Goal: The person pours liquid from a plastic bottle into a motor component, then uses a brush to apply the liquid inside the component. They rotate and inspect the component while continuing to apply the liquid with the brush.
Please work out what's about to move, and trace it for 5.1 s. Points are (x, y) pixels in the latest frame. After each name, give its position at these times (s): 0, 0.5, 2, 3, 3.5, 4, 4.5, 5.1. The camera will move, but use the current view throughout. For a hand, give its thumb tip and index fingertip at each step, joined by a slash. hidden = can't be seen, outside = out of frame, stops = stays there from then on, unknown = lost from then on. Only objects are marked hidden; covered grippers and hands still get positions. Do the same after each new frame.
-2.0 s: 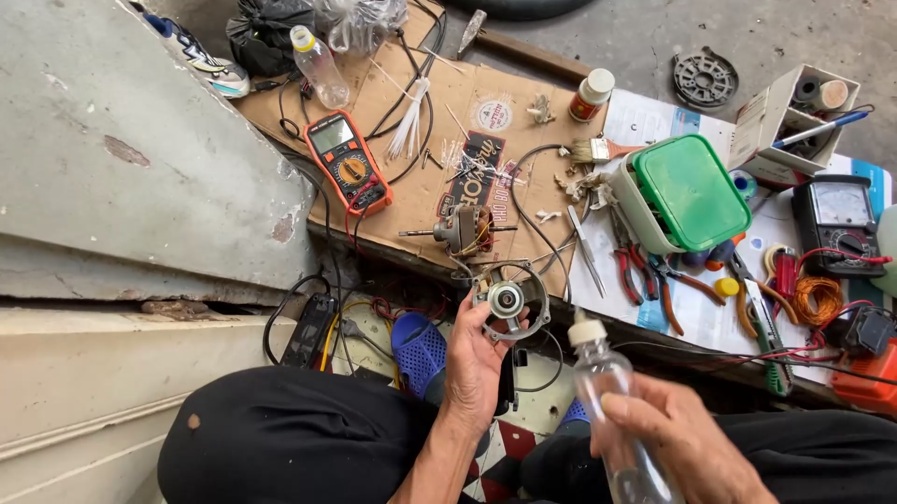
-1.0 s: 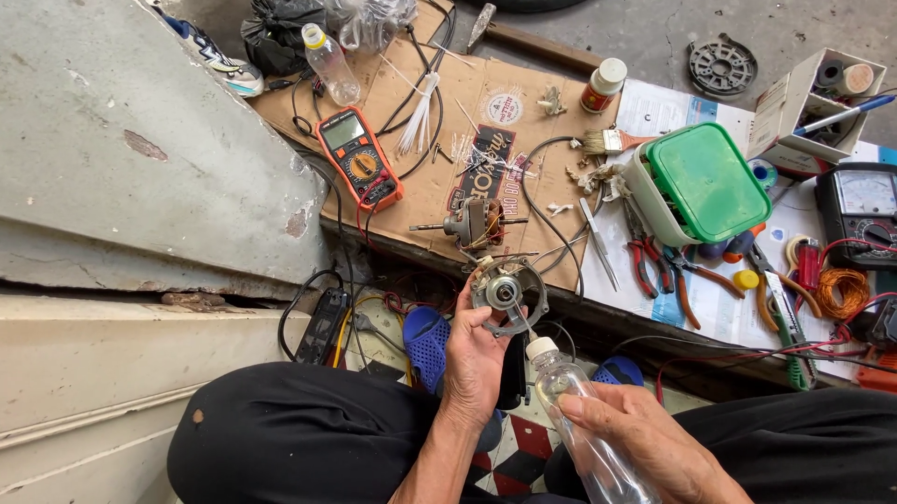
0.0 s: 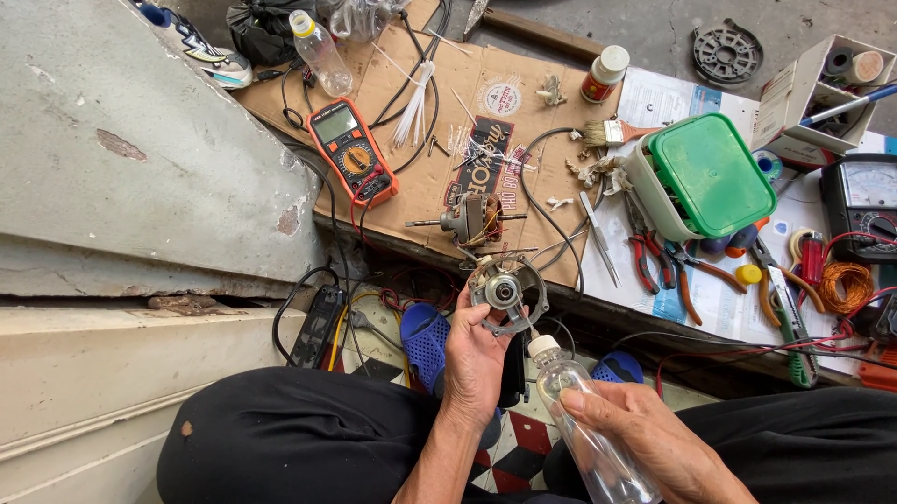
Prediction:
right hand: (559, 392)/(569, 433) (561, 388)/(567, 442) (558, 394)/(561, 449) (555, 395)/(574, 466) (554, 395)/(575, 464) (554, 394)/(564, 455) (557, 397)/(577, 470) (553, 397)/(560, 453)

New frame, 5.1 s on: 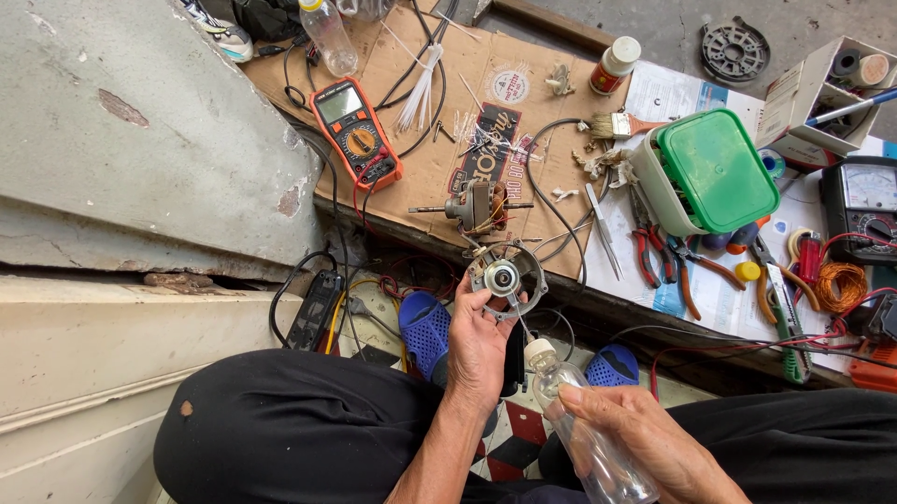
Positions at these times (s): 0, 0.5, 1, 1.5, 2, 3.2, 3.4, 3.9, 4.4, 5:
right hand: (560, 387)/(565, 442) (563, 380)/(560, 428) (558, 375)/(574, 443) (563, 374)/(550, 417) (560, 378)/(560, 433) (557, 383)/(574, 450) (558, 383)/(570, 446) (557, 383)/(583, 459) (560, 382)/(591, 463) (566, 385)/(595, 463)

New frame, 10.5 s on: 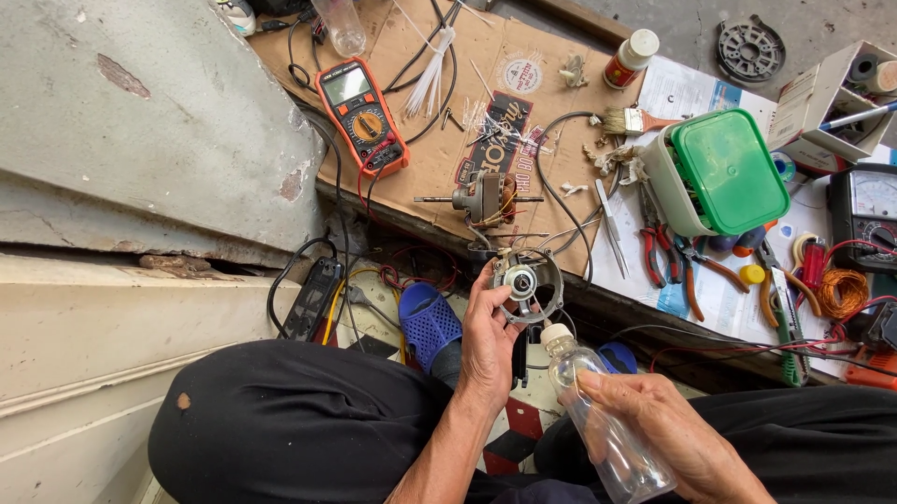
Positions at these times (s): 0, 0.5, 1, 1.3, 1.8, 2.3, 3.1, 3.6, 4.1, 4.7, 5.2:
right hand: (577, 371)/(596, 450) (581, 372)/(594, 448) (582, 374)/(600, 453) (579, 373)/(601, 455) (579, 374)/(594, 447) (579, 378)/(601, 458) (583, 378)/(605, 460) (579, 373)/(596, 457) (580, 374)/(597, 455) (584, 383)/(609, 469) (578, 379)/(595, 459)

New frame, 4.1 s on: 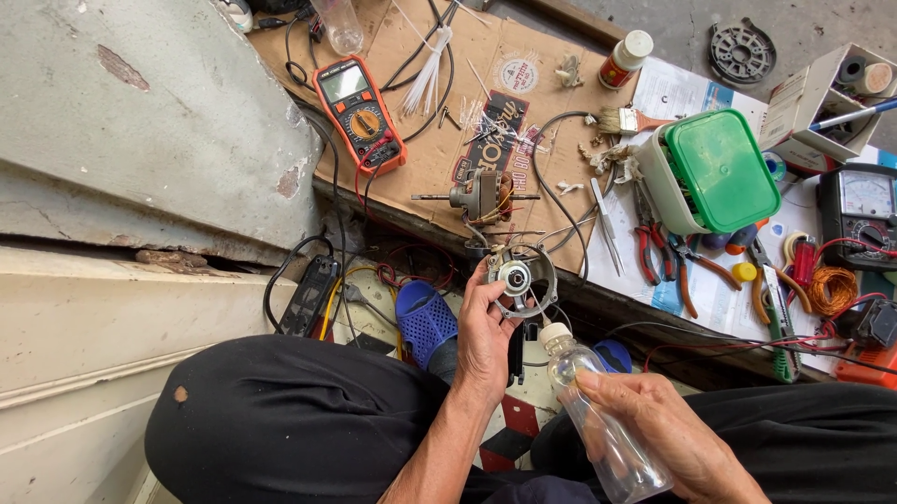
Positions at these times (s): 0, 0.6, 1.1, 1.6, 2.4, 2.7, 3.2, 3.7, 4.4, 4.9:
clear plastic bottle with white cap and needle nozzle: (605, 413) (608, 421) (604, 418) (611, 424) (612, 444) (610, 449) (612, 448) (608, 441) (604, 433) (605, 428)
left hand: (496, 286)/(494, 259) (497, 289)/(495, 255) (489, 286)/(487, 260) (498, 292)/(493, 235) (502, 300)/(492, 235) (502, 302)/(490, 235) (496, 296)/(487, 237) (496, 297)/(487, 237) (502, 295)/(497, 240) (500, 290)/(498, 247)
right hand: (576, 370)/(594, 449) (581, 379)/(605, 463) (574, 374)/(592, 454) (578, 382)/(603, 451) (569, 403)/(585, 459) (568, 409)/(569, 461) (575, 407)/(545, 441) (570, 407)/(569, 453) (566, 398)/(591, 457) (568, 392)/(586, 446)

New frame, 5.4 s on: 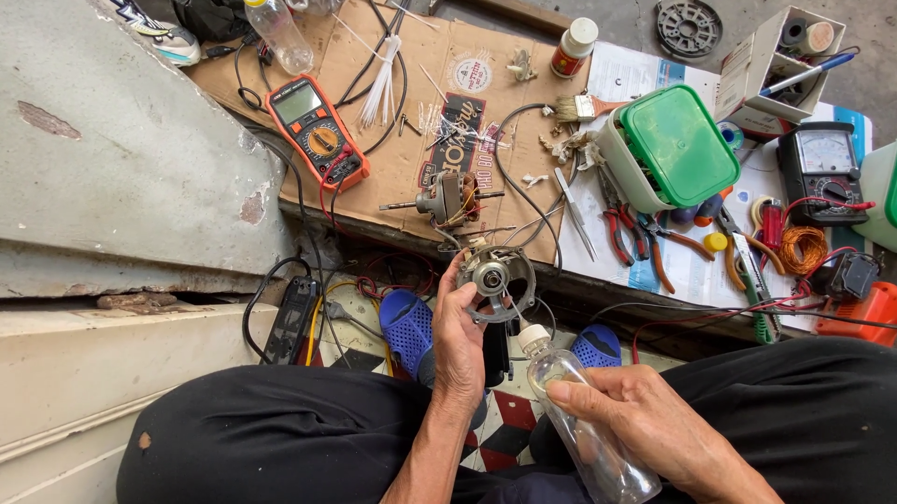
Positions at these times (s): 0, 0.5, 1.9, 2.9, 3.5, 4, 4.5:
round metal motor end cover: (496, 281) (491, 282) (486, 282) (488, 274) stops
clear plastic bottle with white cap and needle nozzle: (586, 414) (584, 410) (585, 416) (577, 411) (572, 411) (618, 380) (893, 207)
left hand: (467, 289)/(467, 251) (460, 287)/(473, 265) (455, 286)/(468, 263) (466, 282)/(454, 256) (468, 279)/(452, 257) (459, 274)/(447, 253) (465, 277)/(455, 261)
right hand: (548, 383)/(566, 432) (548, 379)/(575, 434) (543, 380)/(575, 440) (540, 380)/(570, 434) (533, 383)/(548, 427) (594, 345)/(597, 383) (859, 206)/(889, 205)

